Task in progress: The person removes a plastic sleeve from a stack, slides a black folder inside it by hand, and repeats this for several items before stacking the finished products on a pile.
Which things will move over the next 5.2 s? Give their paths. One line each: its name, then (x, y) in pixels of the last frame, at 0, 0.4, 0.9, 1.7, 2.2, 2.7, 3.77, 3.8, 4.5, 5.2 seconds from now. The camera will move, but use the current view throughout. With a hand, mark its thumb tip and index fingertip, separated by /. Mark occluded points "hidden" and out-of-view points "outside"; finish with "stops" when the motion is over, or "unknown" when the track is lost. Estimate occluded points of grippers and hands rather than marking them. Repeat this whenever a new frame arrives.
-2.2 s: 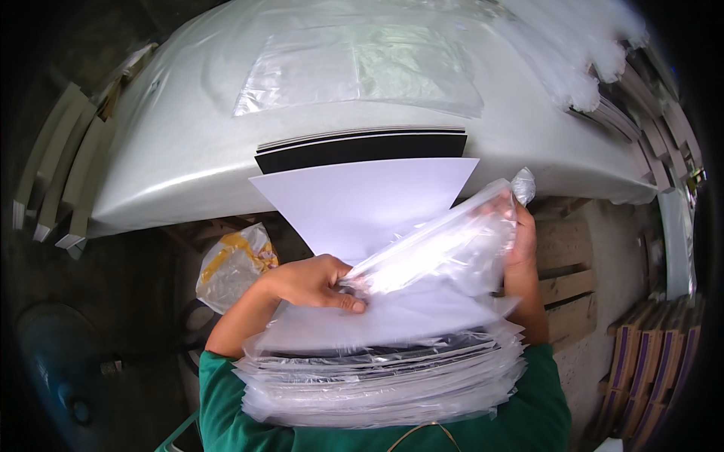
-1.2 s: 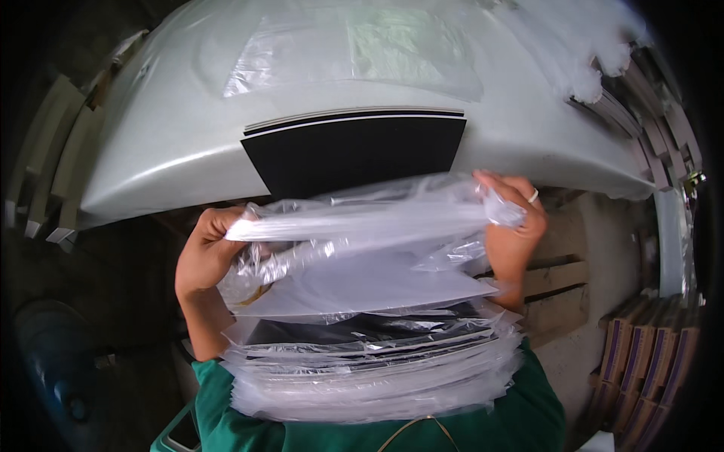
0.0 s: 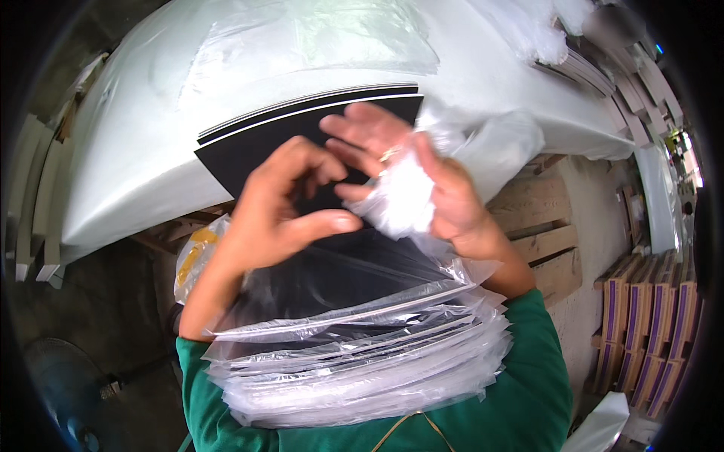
bunch of clear plastic sleeves: (409, 192) (361, 197) (365, 206) (437, 164) (452, 157) (453, 180) (480, 198) (489, 196) (412, 215) (392, 167)
black and white folder board: (305, 153) (305, 153) (305, 153) (305, 153) (305, 153) (305, 153) (320, 216) (320, 214) (337, 243) (343, 281)
clear plastic sleeve: hidden hidden hidden (375, 219) (347, 204) (309, 222) (319, 237) (325, 233) (337, 244) (344, 284)
left hand: (353, 226)/(334, 180) (321, 179)/(321, 177) (323, 194)/(316, 196) (335, 289)/(338, 271) (254, 235)/(263, 223) (209, 275)/(236, 246) (226, 245)/(228, 244) (229, 241)/(233, 240) (283, 250)/(287, 248) (385, 231)/(386, 180)
right hand: (430, 127)/(351, 112) (355, 179)/(343, 174) (362, 178)/(353, 177) (419, 156)/(411, 153) (446, 140)/(419, 149) (419, 201)/(416, 170) (452, 181)/(459, 161) (455, 182)/(463, 158) (394, 224)/(392, 225) (389, 130)/(352, 132)

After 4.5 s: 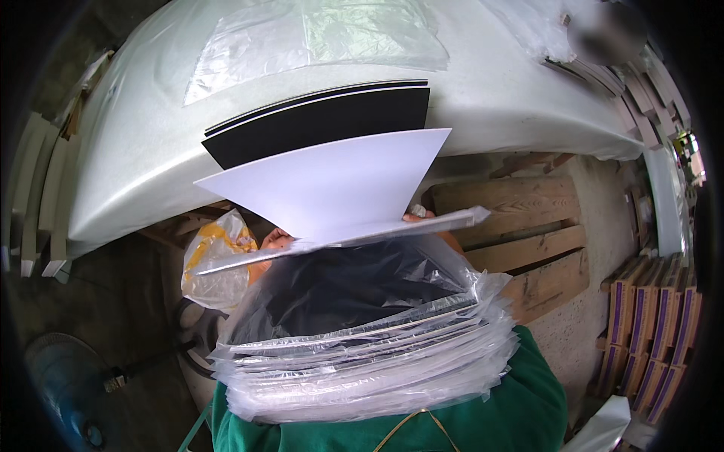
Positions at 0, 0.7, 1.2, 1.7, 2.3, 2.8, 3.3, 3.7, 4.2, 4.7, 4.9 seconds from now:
bunch of clear plastic sleeves: (421, 212) (400, 164) (371, 141) (350, 161) (359, 175) (392, 180) (403, 162) (482, 138) (468, 161) (456, 139) (474, 165)
black and white folder board: (345, 240) (349, 280) stops
black and white folder board: (334, 186) (334, 186) (334, 186) (334, 186) (334, 186) (334, 186) (334, 186) (334, 186) (334, 186) (332, 163) (339, 181)
clear plastic sleeve: (345, 241) (351, 281) stops
clear plastic sleeve: hidden hidden hidden hidden hidden hidden (354, 219) (384, 196) (352, 214) (318, 174) (321, 200)
left hand: (291, 246)/(295, 244) (393, 228)/(394, 176) (336, 190)/(327, 201) (304, 164)/(310, 172) (314, 174)/(313, 175) (259, 157)/(282, 158) (337, 209)/(339, 201) (322, 264)/(317, 247) (231, 243)/(269, 215) (203, 186)/(192, 155) (217, 217)/(222, 224)
right hand: (402, 221)/(401, 222) (397, 126)/(360, 128) (375, 159)/(367, 147) (353, 169)/(343, 152) (351, 167)/(343, 152) (383, 171)/(382, 173) (381, 180)/(379, 163) (464, 156)/(452, 149) (478, 188)/(435, 164) (454, 139)/(448, 107) (464, 160)/(457, 133)

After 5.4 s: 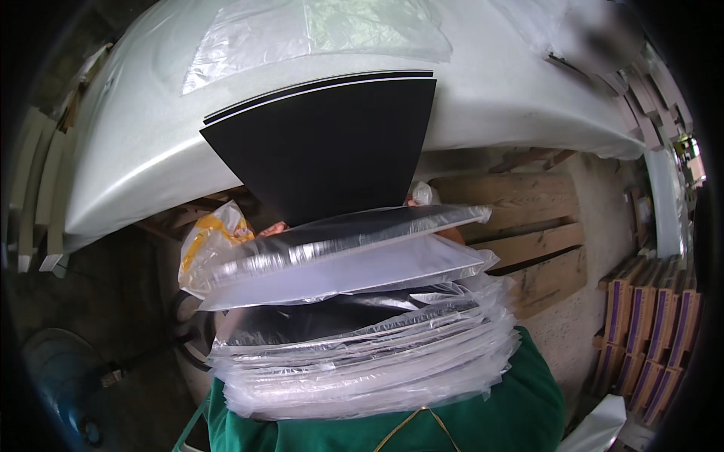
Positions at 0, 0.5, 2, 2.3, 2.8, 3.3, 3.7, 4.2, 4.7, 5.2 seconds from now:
bunch of clear plastic sleeves: (423, 195) (517, 172) (468, 119) (488, 116) (472, 142) (436, 124) (465, 196) (459, 195) (455, 193) (390, 166)
black and white folder board: (351, 235) (337, 275) stops
black and white folder board: (328, 153) (328, 153) (328, 153) (328, 153) (328, 153) (307, 150) (299, 183) (341, 207) (349, 276) (349, 276)
clear plastic sleeve: (351, 240) (346, 266) (347, 288) (347, 288) (347, 288) (347, 288) (347, 288) (347, 288) (347, 288) hidden
clear plastic sleeve: hidden hidden (378, 199) (383, 189) (331, 207) (164, 208) (246, 239) (338, 206) (349, 283) (349, 283)
left hand: (274, 236)/(281, 232) (247, 249)/(254, 231) (352, 258)/(349, 244) (316, 250)/(313, 244) (232, 263)/(257, 222) (222, 177)/(207, 141) (238, 223)/(231, 212) (267, 233)/(275, 225) (253, 235)/(246, 231) (368, 192)/(359, 163)
right hand: (407, 218)/(402, 217) (574, 134)/(572, 119) (463, 137)/(443, 124) (471, 138)/(450, 126) (453, 171)/(431, 148) (446, 125)/(427, 84) (457, 165)/(454, 150) (426, 209)/(425, 213) (450, 173)/(446, 177) (399, 121)/(341, 107)

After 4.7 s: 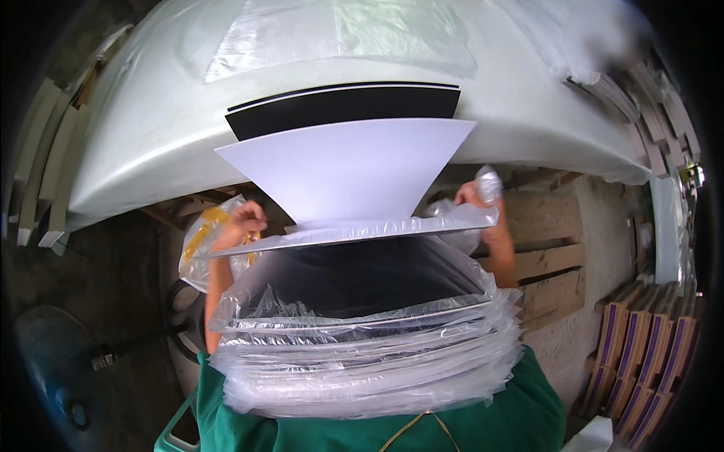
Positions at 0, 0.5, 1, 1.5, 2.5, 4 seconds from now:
bunch of clear plastic sleeves: (469, 209) (419, 175) (393, 168) (388, 178) (454, 189) (491, 174)
left hand: (263, 226)/(257, 221) (397, 197)/(390, 167) (349, 167)/(348, 169) (349, 166)/(349, 166) (208, 141)/(238, 131) (232, 181)/(242, 187)
right hand: (468, 189)/(462, 192) (437, 132)/(377, 110) (392, 159)/(381, 142) (390, 158)/(381, 149) (445, 202)/(430, 182) (479, 165)/(478, 126)

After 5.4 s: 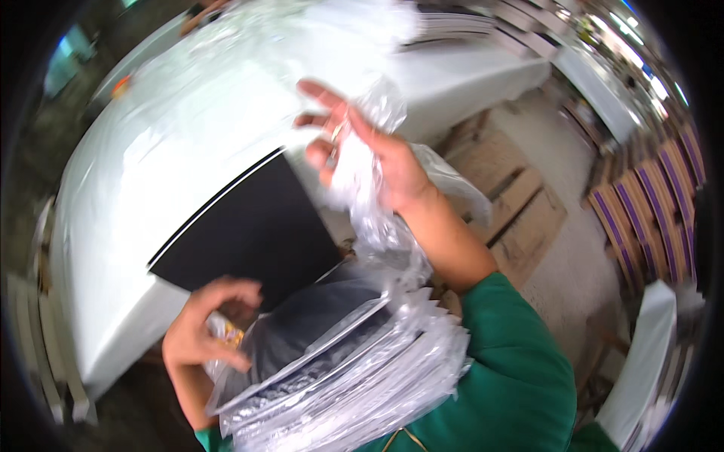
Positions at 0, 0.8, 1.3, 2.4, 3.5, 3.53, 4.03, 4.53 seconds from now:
bunch of clear plastic sleeves: (364, 181) (271, 244) (293, 224) (342, 211) (375, 188) (373, 193) (417, 239) (415, 251)
black and white folder board: (255, 232) (255, 232) (255, 232) (255, 232) (265, 280) (267, 282) (313, 313) (315, 334)
clear plastic sleeve: hidden hidden (194, 286) (225, 298) (238, 302) (245, 301) (310, 316) (315, 336)
left hand: (256, 366)/(254, 292) (230, 264)/(235, 261) (191, 270)/(211, 274) (168, 358)/(176, 330) (192, 327)/(198, 311) (195, 327)/(203, 310) (240, 331)/(254, 326) (259, 327)/(260, 329)
right hand: (360, 107)/(305, 92) (249, 250)/(249, 242) (284, 232)/(276, 234) (333, 220)/(328, 215) (355, 218)/(332, 192) (356, 215)/(334, 198) (359, 245)/(357, 248) (347, 256)/(345, 255)

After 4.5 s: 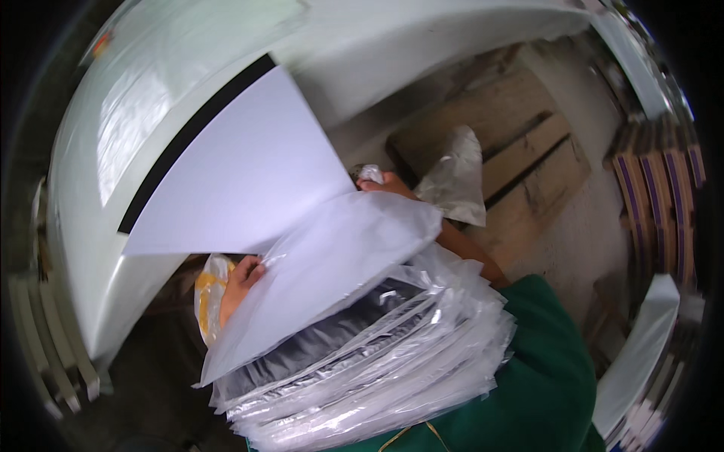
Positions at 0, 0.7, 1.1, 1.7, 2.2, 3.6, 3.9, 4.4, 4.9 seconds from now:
bunch of clear plastic sleeves: (441, 186) (402, 136) (232, 190) (241, 166) (258, 176) (345, 105) (350, 156) (411, 86) (422, 109)
black and white folder board: (322, 277) (264, 333) stops
black and white folder board: (249, 175) (249, 175) (249, 175) (249, 175) (249, 175) (249, 175) (249, 175) (249, 175) (278, 208)
clear plastic sleeve: (322, 282) (273, 334) stops
clear plastic sleeve: hidden hidden hidden hidden hidden (274, 215) (255, 235) (237, 222) (259, 226)
left hand: (261, 268)/(263, 269) (246, 285)/(244, 281) (299, 247)/(283, 226) (221, 208)/(225, 202) (238, 207)/(246, 205) (222, 251)/(233, 266) (162, 246)/(182, 230) (189, 289)/(162, 254) (196, 273)/(198, 259)
right hand: (363, 186)/(361, 184) (371, 119)/(365, 119) (194, 144)/(161, 195) (240, 187)/(240, 183) (246, 188)/(242, 179) (334, 101)/(321, 120) (373, 203)/(315, 175) (356, 83)/(361, 77) (385, 136)/(362, 95)

